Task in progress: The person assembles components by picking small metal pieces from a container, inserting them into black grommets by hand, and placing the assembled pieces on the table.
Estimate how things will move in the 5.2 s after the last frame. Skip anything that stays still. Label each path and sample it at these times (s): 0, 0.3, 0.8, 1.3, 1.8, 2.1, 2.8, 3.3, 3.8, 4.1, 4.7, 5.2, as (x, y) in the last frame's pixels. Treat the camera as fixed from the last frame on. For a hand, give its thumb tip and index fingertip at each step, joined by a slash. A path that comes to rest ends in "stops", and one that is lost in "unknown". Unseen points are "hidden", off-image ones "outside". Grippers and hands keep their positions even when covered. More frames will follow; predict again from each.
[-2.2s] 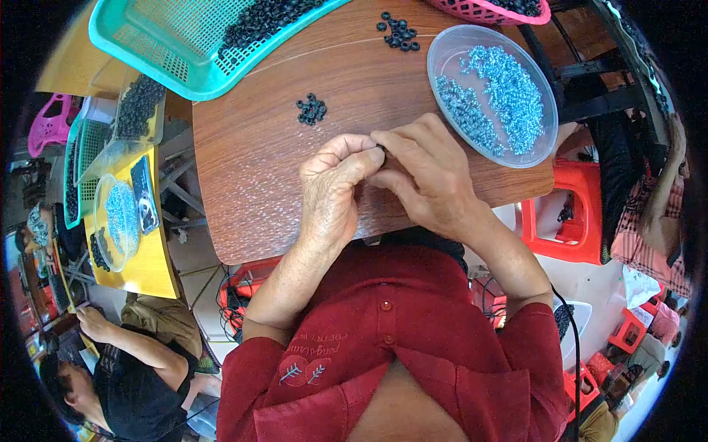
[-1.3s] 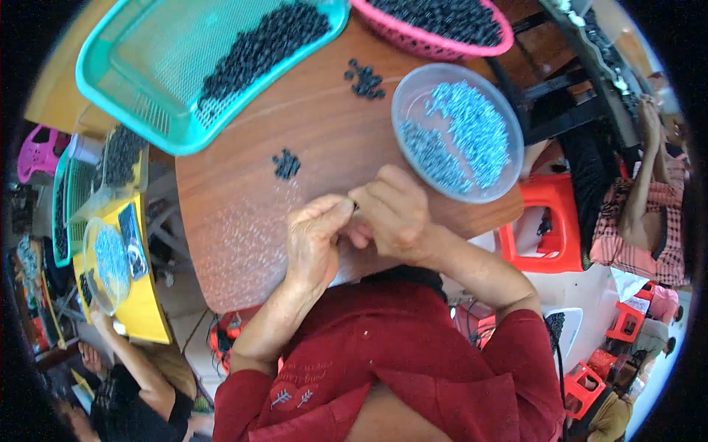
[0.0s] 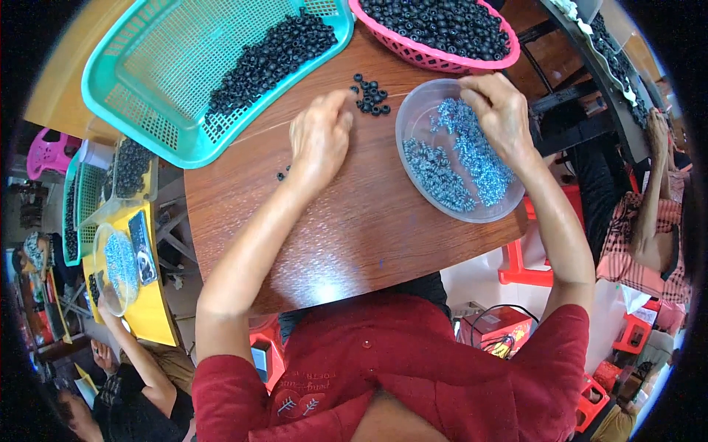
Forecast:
black round grommet: hidden (356, 92) (339, 113) (360, 194) (368, 220) (369, 226) (366, 224) (366, 224) (366, 223) (363, 219) (355, 232) (352, 226)
small metal spring: hidden hidden hidden hidden hidden hidden hidden hidden hidden hidden (373, 226) (361, 215)
left hand: (346, 114)/(351, 100) (350, 97)/(356, 84) (337, 123)/(333, 111) (359, 199)/(361, 187) (364, 226)/(366, 213) (367, 231)/(369, 217) (364, 229)/(365, 214) (364, 228)/(365, 216) (363, 228)/(364, 216) (359, 223)/(363, 210) (350, 239)/(353, 223) (354, 236)/(347, 220)
right hand: (466, 95)/(466, 85) (482, 117)/(481, 108) (472, 140)/(469, 132) (447, 139)/(433, 129) (426, 130)/(423, 124) (448, 121)/(441, 111) (444, 128)/(432, 119) (446, 128)/(440, 118) (450, 134)/(445, 127) (428, 166)/(428, 155) (386, 229)/(385, 220) (366, 229)/(370, 216)

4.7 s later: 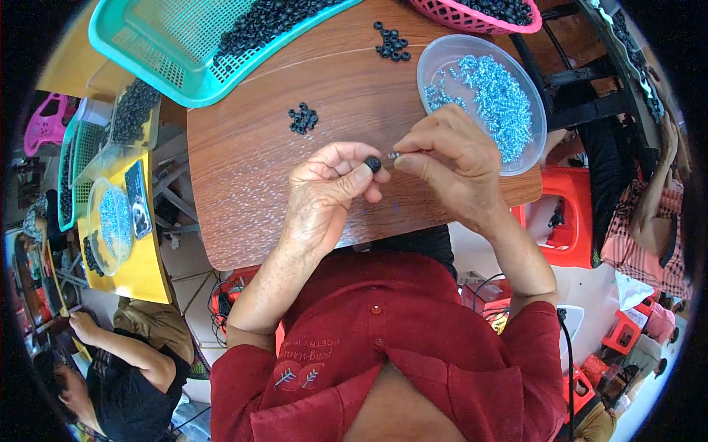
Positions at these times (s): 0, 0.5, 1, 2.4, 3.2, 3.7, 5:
black round grommet: (373, 164) (369, 157) (372, 158) (365, 140) (375, 146) (369, 144) (363, 145)
small metal spring: (393, 156) (380, 145) (389, 144) hidden (381, 142) hidden hidden
left hand: (367, 170)/(371, 155) (371, 169)/(364, 151) (372, 171)/(365, 154) (347, 143)/(362, 139) (369, 150)/(371, 139) (358, 145)/(365, 139) (355, 148)/(363, 140)
right hand: (407, 161)/(407, 150) (385, 160)/(389, 147) (390, 157)/(398, 139) (370, 173)/(367, 160) (392, 149)/(389, 134) (388, 160)/(379, 135) (389, 156)/(390, 138)

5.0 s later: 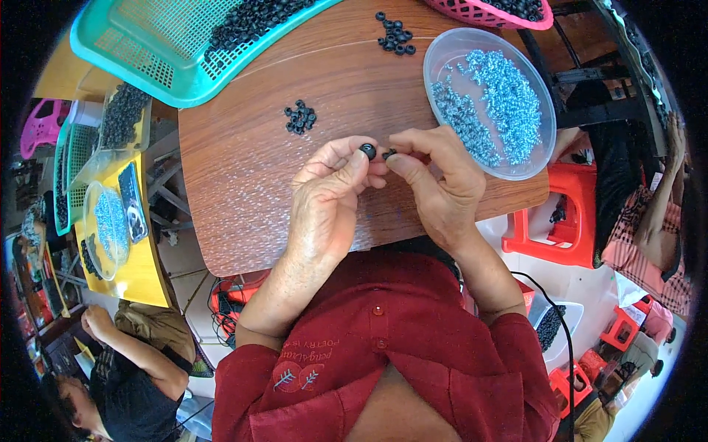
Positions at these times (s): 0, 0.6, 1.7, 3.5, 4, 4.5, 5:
left hand: (358, 155)/(367, 145) (364, 159)/(371, 146) (371, 164)/(369, 151) (371, 167)/(367, 153) (369, 168)/(370, 157) (374, 165)/(374, 156) (367, 159)/(367, 152)
right hand: (395, 163)/(397, 144) (402, 156)/(397, 144) (396, 137)/(390, 137) (385, 150)/(381, 150) (384, 160)/(383, 153) (393, 176)/(384, 152) (377, 179)/(379, 148)

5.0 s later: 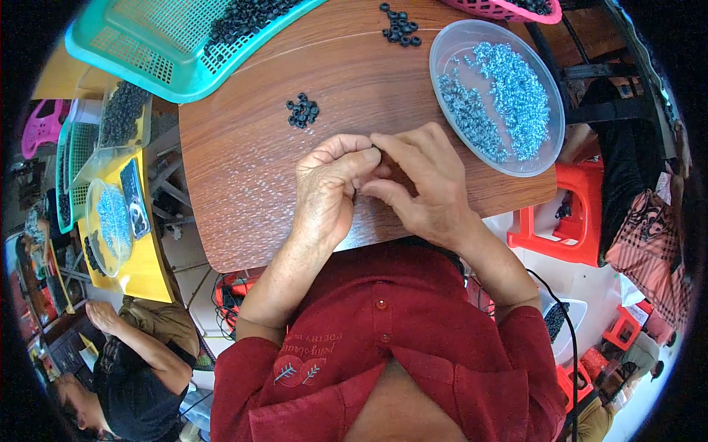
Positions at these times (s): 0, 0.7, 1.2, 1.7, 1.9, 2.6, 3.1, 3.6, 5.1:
left hand: (372, 154)/(371, 146) (372, 160)/(387, 167) (365, 158)/(383, 166) (367, 156)/(386, 165) (369, 154)/(389, 159) (375, 151)/(385, 147) (377, 152)/(387, 147) (364, 145)/(379, 142) (360, 155)/(359, 138)
right hand: (382, 174)/(383, 142) (385, 175)/(391, 153) (383, 172)/(395, 157) (385, 169)/(395, 158) (396, 160)/(406, 142) outside (415, 12)/(416, 10) (362, 18)/(359, 7) (382, 176)/(377, 151)

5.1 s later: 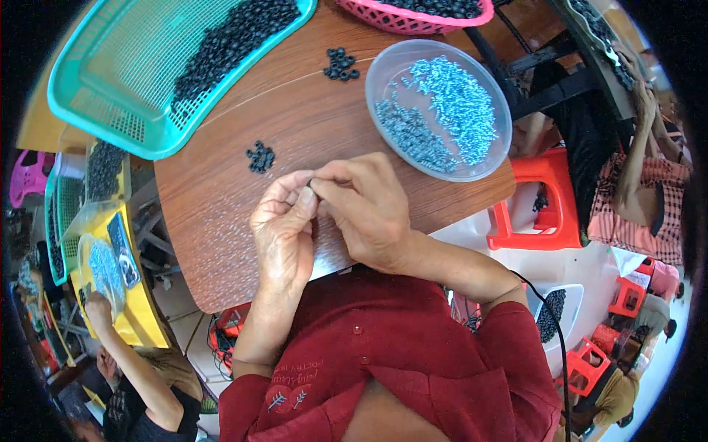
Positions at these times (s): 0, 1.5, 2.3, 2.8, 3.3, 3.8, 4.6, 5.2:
black round grommet: (313, 185) (328, 186) (328, 186) (329, 185) (326, 185) (320, 197) (292, 200) (274, 201)
left hand: (308, 191)/(307, 176) (326, 188)/(328, 181) (325, 188)/(327, 182) (325, 187)/(328, 179) (320, 190)/(324, 178) (315, 203)/(317, 187) (286, 211)/(288, 198) (270, 209)/(273, 196)
right hand: (330, 206)/(319, 185) (409, 92)/(392, 85) (424, 76)/(418, 70) (407, 85)/(405, 79) (372, 142)/(375, 134) (335, 198)/(329, 189) (308, 212)/(288, 202) (252, 134)/(263, 129)

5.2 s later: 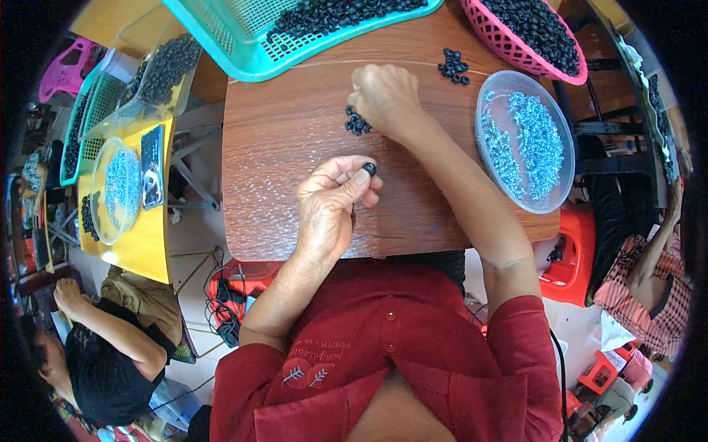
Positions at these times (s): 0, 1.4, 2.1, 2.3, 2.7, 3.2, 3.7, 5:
black round grommet: (368, 169) (396, 162) (407, 166) (407, 166) (407, 166) (410, 168) (417, 171) (426, 174)
left hand: (364, 176)/(367, 164) (391, 167)/(395, 156) (406, 175)/(403, 158) (407, 174)/(404, 157) (408, 174)/(405, 158) (409, 175)/(407, 167) (405, 165)/(408, 159) (412, 175)/(422, 187)
right hand: (353, 97)/(364, 96) (416, 170)/(416, 158) (421, 160)/(414, 159) (423, 159)/(420, 161) (419, 159)/(417, 164) (424, 169)/(426, 175) (412, 188)/(420, 160) (431, 189)/(440, 166)

